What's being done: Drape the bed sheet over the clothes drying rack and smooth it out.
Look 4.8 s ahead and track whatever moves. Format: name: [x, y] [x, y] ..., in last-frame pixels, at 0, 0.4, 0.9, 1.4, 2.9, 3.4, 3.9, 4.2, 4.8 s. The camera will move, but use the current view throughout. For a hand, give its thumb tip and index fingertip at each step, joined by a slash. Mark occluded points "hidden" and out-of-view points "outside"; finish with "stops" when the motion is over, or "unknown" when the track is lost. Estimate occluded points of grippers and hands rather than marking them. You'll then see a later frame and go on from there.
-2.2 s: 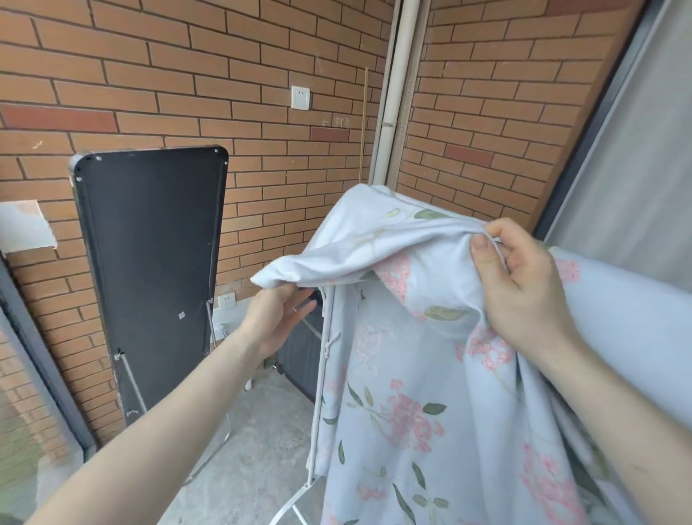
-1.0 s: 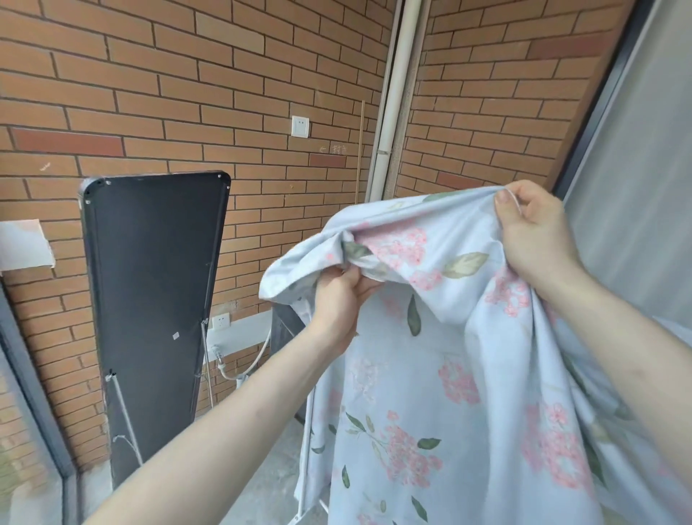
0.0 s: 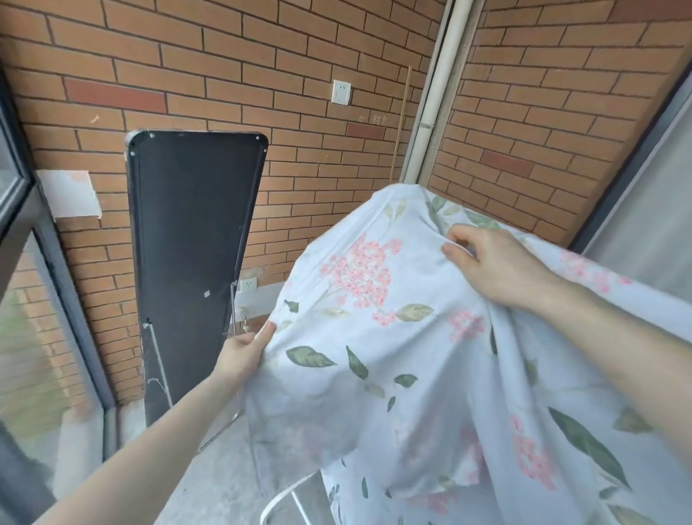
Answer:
light blue floral bed sheet: [454, 363] [466, 365] [489, 367] [515, 391] [530, 390] [536, 403] [509, 387] [478, 365] [465, 364]
left hand: [275, 324]/[251, 355] [357, 289]/[347, 275] [446, 289]/[428, 289] [452, 264]/[420, 261] [326, 372]/[319, 374] [352, 376]/[330, 352] [319, 387]/[294, 361] [322, 380]/[310, 362] [301, 364]/[283, 365]
right hand: [443, 248]/[456, 261] [418, 267]/[436, 276] [526, 303]/[529, 285] [572, 261]/[570, 257] [526, 397]/[520, 397] [467, 472]/[471, 455] [394, 487]/[413, 507] [386, 445]/[386, 474] [357, 434]/[383, 452]

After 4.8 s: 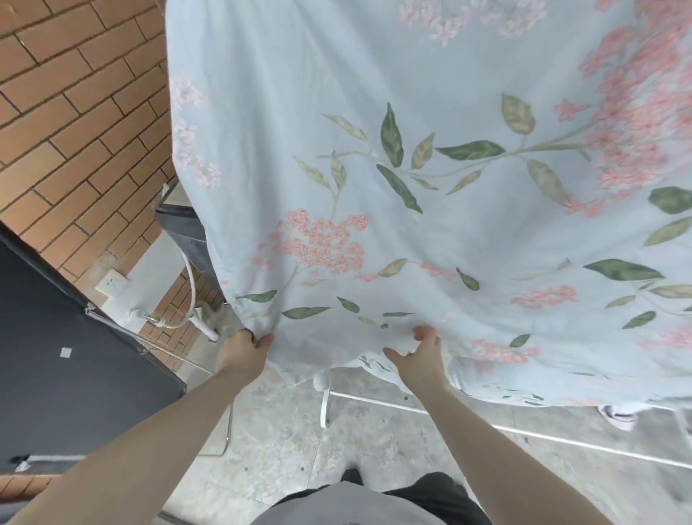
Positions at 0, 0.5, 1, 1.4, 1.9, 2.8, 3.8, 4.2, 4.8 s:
light blue floral bed sheet: [443, 206] [415, 211] [443, 211] [442, 200] [452, 201] [543, 191] [580, 224] [598, 228] [526, 252]
left hand: [268, 336]/[252, 356] [253, 352]/[240, 367] [266, 355]/[248, 355] [205, 201]/[200, 179] [145, 27]/[158, 45] [442, 299]/[432, 281] [530, 359]/[518, 340] [592, 362]/[564, 324] [540, 383]/[525, 346]
right hand: [380, 349]/[409, 339] [363, 352]/[409, 353] [391, 364]/[440, 358] [351, 306]/[374, 290] [371, 287]/[392, 276] [539, 355]/[559, 365] [569, 378]/[569, 383] [576, 419]/[575, 426] [549, 433]/[549, 444]

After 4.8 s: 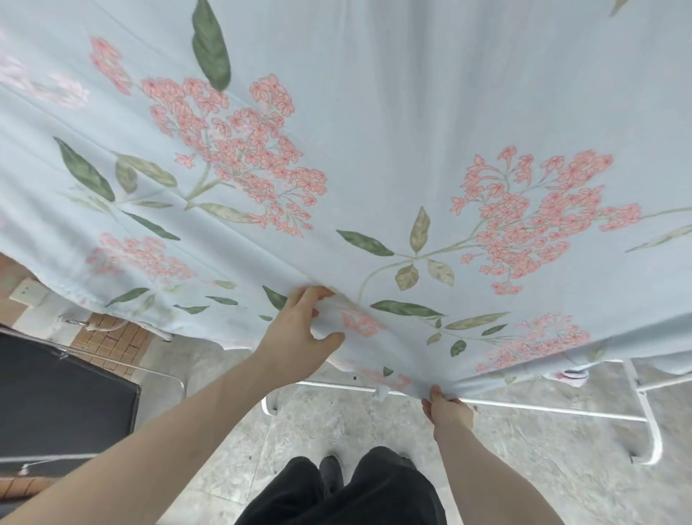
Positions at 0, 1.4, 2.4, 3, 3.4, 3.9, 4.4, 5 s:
light blue floral bed sheet: [357, 195] [206, 140] [120, 105] [494, 96] [617, 81] outside outside outside
left hand: [342, 329]/[333, 292] outside outside [399, 234]/[398, 192] [544, 234]/[547, 201] [691, 237]/outside outside outside
right hand: [433, 387]/[431, 398] outside outside [652, 303]/outside outside outside outside outside

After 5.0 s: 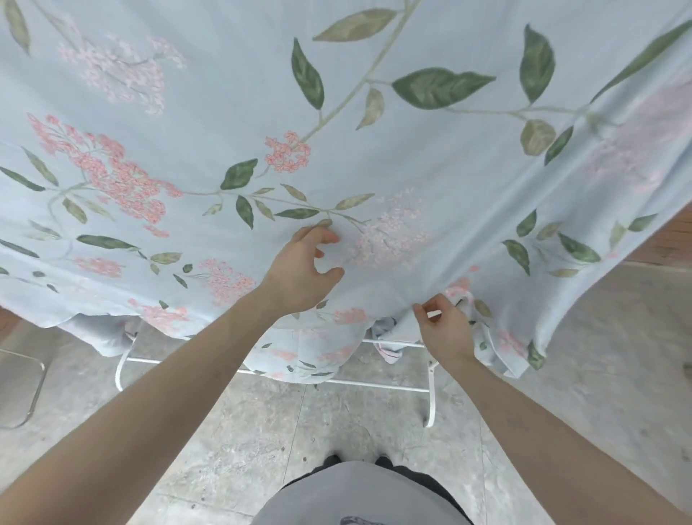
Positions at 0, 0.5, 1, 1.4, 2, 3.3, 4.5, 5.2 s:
light blue floral bed sheet: [324, 184] [354, 171] [403, 187] [416, 211] [429, 225] [431, 243] [558, 179] [541, 184]
left hand: [341, 268]/[336, 240] [371, 293]/[368, 274] [419, 332]/[412, 319] [482, 368]/[458, 359] [485, 358]/[491, 373] [495, 378]/[476, 386] outside/[669, 208] [633, 244]/[648, 241]
right hand: [418, 305]/[424, 312] [478, 289]/[475, 293] [508, 309]/[507, 320] [524, 346]/[518, 366] [520, 364]/[525, 387] [546, 379]/[539, 354] [666, 192]/[676, 182] [595, 170]/[604, 174]

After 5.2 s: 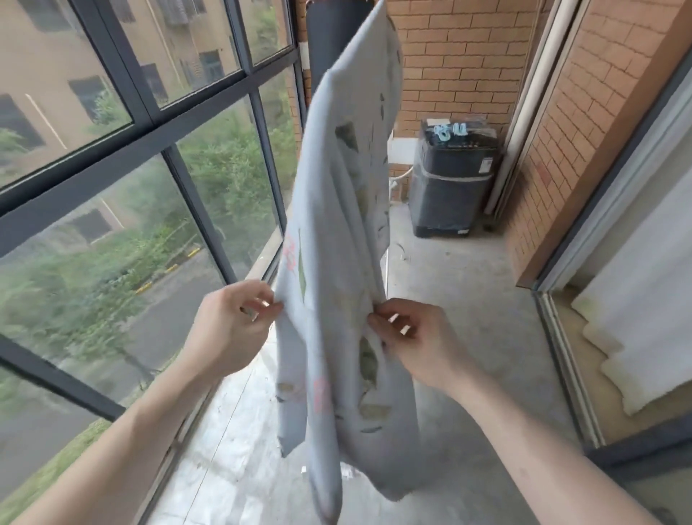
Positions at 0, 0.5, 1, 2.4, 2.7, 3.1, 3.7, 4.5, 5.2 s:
light blue floral bed sheet: [341, 260] [428, 239] [430, 218] [413, 199] [415, 196] [419, 199] [435, 195] [348, 238] [316, 198]
left hand: [274, 306]/[272, 312] [340, 200]/[318, 185] [341, 169]/[326, 183] [337, 132]/[333, 139] [310, 233]/[322, 233] [239, 174]/[263, 176] [285, 207]/[301, 217] [271, 252]/[276, 262] [250, 251]/[252, 251]
right hand: [371, 318]/[369, 328] [487, 223]/[477, 214] [443, 90]/[431, 62] [318, 49]/[313, 74] [317, 61]/[328, 78] [318, 57]/[327, 77] [326, 64]/[327, 75] [267, 100]/[275, 106] [298, 79]/[265, 58]

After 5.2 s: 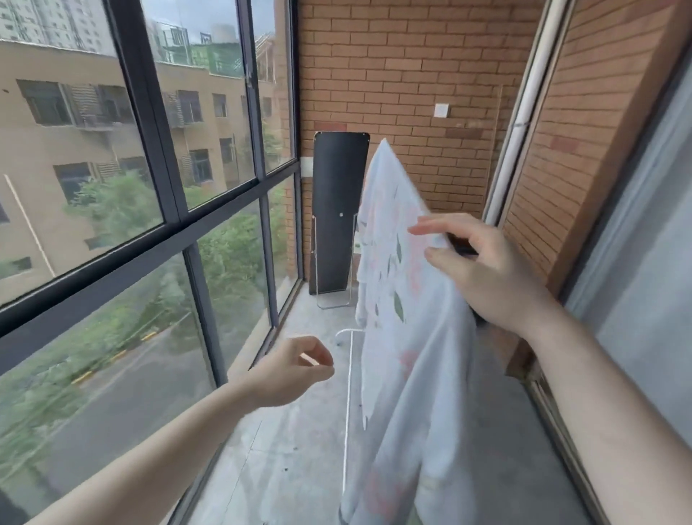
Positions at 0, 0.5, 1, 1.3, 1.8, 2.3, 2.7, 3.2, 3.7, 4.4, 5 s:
light blue floral bed sheet: [411, 325] [353, 332] [391, 337] [414, 335] [428, 344] [434, 353] [426, 336] [350, 311] [371, 323] [406, 335] [399, 346]
left hand: [332, 366]/[332, 365] [315, 391]/[316, 387] [329, 456]/[337, 441] [355, 470]/[358, 439] [350, 430]/[329, 420] [338, 445]/[320, 437] [334, 449]/[331, 441] [342, 297]/[356, 283] [397, 186]/[401, 228] [441, 219]/[419, 239] [452, 240]/[435, 245]
right hand: [429, 247]/[408, 233] [413, 369]/[417, 316] [330, 524]/[361, 523] outside outside outside outside [363, 430]/[377, 421] [449, 300]/[465, 354] [445, 260]/[461, 309] [484, 287]/[477, 275]

